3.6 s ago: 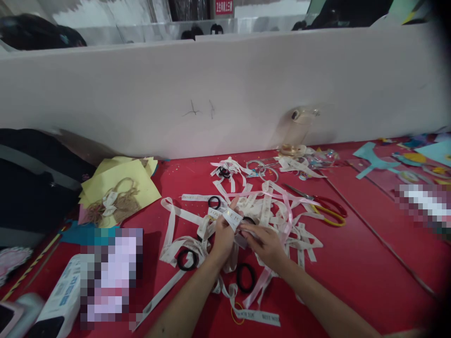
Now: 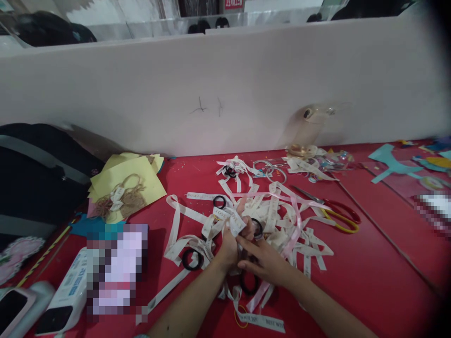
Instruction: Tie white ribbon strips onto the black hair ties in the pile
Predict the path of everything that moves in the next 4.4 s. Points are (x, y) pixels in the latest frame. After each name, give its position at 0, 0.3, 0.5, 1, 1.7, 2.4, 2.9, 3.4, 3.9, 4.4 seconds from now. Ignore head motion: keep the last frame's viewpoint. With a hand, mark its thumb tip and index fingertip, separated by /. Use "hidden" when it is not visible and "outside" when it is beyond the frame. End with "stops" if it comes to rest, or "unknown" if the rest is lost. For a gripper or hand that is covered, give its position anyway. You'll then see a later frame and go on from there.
white printed ribbon strip: (236, 223) (241, 227) (236, 226) (247, 230) (250, 229) (252, 235) (259, 230) (256, 233) (250, 229) (245, 225)
left hand: (241, 214)/(245, 232) (246, 220)/(252, 225) (242, 217)/(245, 214) (254, 237)/(262, 224) (251, 236)/(259, 218) (252, 238)/(262, 220) (255, 241)/(264, 234) (265, 239)/(269, 217) (260, 229)/(268, 224) (250, 227)/(257, 218)
right hand: (239, 265)/(232, 243) (241, 266)/(239, 253) (247, 263)/(238, 243) (253, 242)/(251, 235) (258, 237)/(253, 232) (254, 242)/(253, 238) (268, 227)/(272, 243) (268, 222)/(270, 237) (263, 224)/(265, 236) (257, 234)/(254, 234)

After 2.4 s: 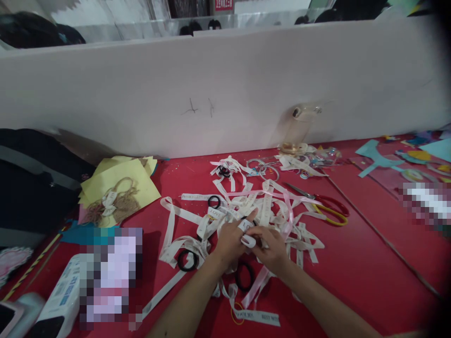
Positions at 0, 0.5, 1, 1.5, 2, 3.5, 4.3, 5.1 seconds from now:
white printed ribbon strip: (247, 233) (253, 228) (250, 231) (244, 227) (239, 224) (240, 223) stops
left hand: (247, 236)/(256, 218) (249, 239)/(258, 231) (258, 236)/(262, 214) (253, 226)/(261, 221) (244, 225)/(250, 216) (243, 230)/(250, 214) stops
right hand: (248, 239)/(247, 236) (261, 224)/(265, 239) (261, 220)/(264, 234) (256, 221)/(259, 234) (250, 232)/(248, 231) (250, 235)/(247, 240) (248, 233)/(244, 230) (248, 232)/(244, 228)

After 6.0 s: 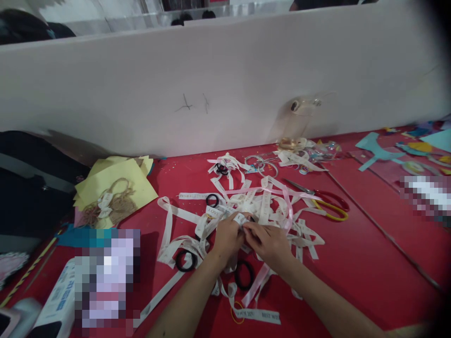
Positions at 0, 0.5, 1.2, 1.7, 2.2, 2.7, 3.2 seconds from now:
left hand: (243, 228)/(253, 216) (244, 228)/(253, 216) (244, 230)/(252, 219) (243, 229)/(251, 222) (242, 229)/(252, 215) (245, 221)/(250, 212) (247, 218)/(251, 217)
right hand: (247, 231)/(244, 227) (248, 231)/(243, 227) (248, 230)/(244, 229) (249, 230)/(244, 228) (247, 233)/(243, 224) (250, 229)/(248, 217) (253, 226)/(252, 228)

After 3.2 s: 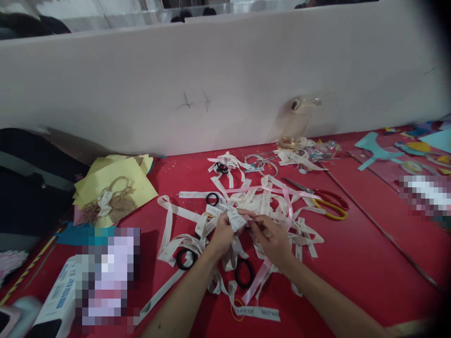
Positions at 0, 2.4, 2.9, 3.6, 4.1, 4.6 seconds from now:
white printed ribbon strip: (237, 221) (235, 220) (237, 222) (227, 215) (222, 214) (223, 213)
left hand: (247, 217)/(251, 216) (243, 209)/(252, 205) unknown
right hand: (253, 224)/(252, 226) (243, 234)/(238, 235) (248, 231)/(238, 229) (258, 229)/(251, 233) (257, 252)/(249, 251) (251, 241)/(250, 243)

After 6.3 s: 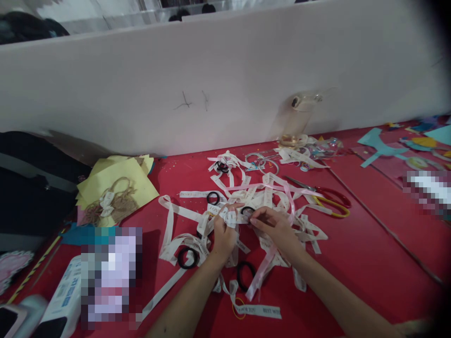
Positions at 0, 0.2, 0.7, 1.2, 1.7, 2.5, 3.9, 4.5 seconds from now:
left hand: (236, 215)/(236, 213) (240, 215)/(240, 211) (237, 210)/(241, 210) (237, 208)/(245, 207) (230, 203)/(236, 204) (238, 206)/(241, 208) (241, 208)/(249, 213) (244, 208)/(249, 217)
right hand: (253, 220)/(254, 220) (252, 220)/(255, 220) (257, 217)/(258, 215) (252, 222)/(255, 221) (253, 229)/(242, 226) (253, 229)/(248, 228) (250, 226)/(250, 221) (251, 225)/(252, 220)

